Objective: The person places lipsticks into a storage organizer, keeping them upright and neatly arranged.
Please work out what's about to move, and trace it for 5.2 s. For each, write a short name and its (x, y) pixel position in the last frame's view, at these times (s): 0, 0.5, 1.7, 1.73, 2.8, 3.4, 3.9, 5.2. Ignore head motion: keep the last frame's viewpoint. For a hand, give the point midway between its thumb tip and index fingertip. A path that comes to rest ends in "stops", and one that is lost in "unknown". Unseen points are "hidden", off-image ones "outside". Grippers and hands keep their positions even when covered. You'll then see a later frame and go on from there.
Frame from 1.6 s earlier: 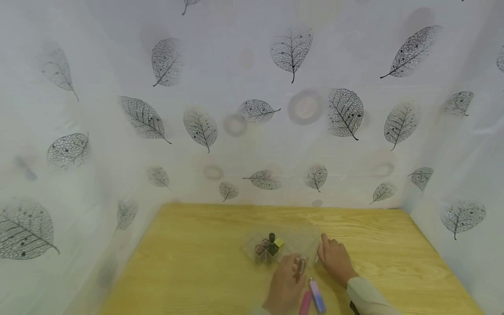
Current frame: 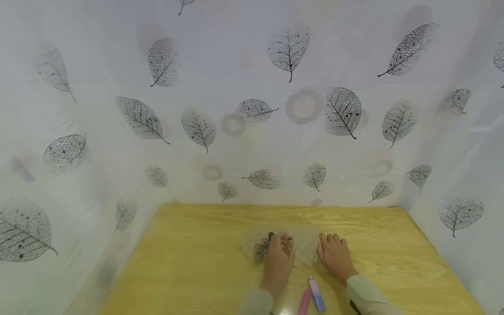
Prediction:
left hand: (291, 242) (291, 241) (288, 245) (288, 245) (287, 243) (290, 247) (304, 269) (305, 303)

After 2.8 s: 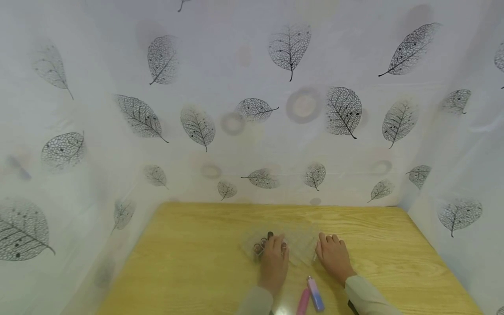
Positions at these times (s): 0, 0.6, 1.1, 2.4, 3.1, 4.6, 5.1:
pink lipstick tube: (304, 301) (304, 301) (304, 301) hidden hidden (298, 254) (292, 242)
left hand: (286, 242) (289, 246) (303, 269) (303, 302) (303, 301) (300, 252) (294, 239)

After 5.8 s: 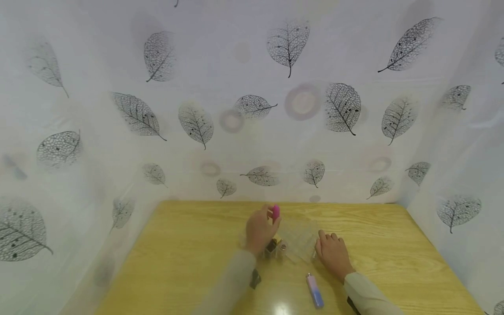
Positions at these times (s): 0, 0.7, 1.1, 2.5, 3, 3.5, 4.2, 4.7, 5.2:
pink lipstick tube: (276, 214) (276, 218) (276, 219) (275, 229) stops
pink and blue gradient lipstick: (314, 290) (314, 290) (314, 290) (314, 290) (314, 290) (314, 290) (314, 280) hidden hidden
left hand: (277, 215) (278, 220) (277, 222) (276, 226) (301, 249) (314, 280) (323, 295) unknown

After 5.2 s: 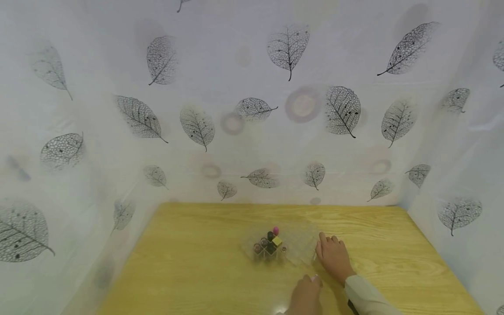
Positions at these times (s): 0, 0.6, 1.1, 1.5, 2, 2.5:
pink and blue gradient lipstick: hidden (308, 255) (299, 237) (291, 224) (285, 216) (286, 216)

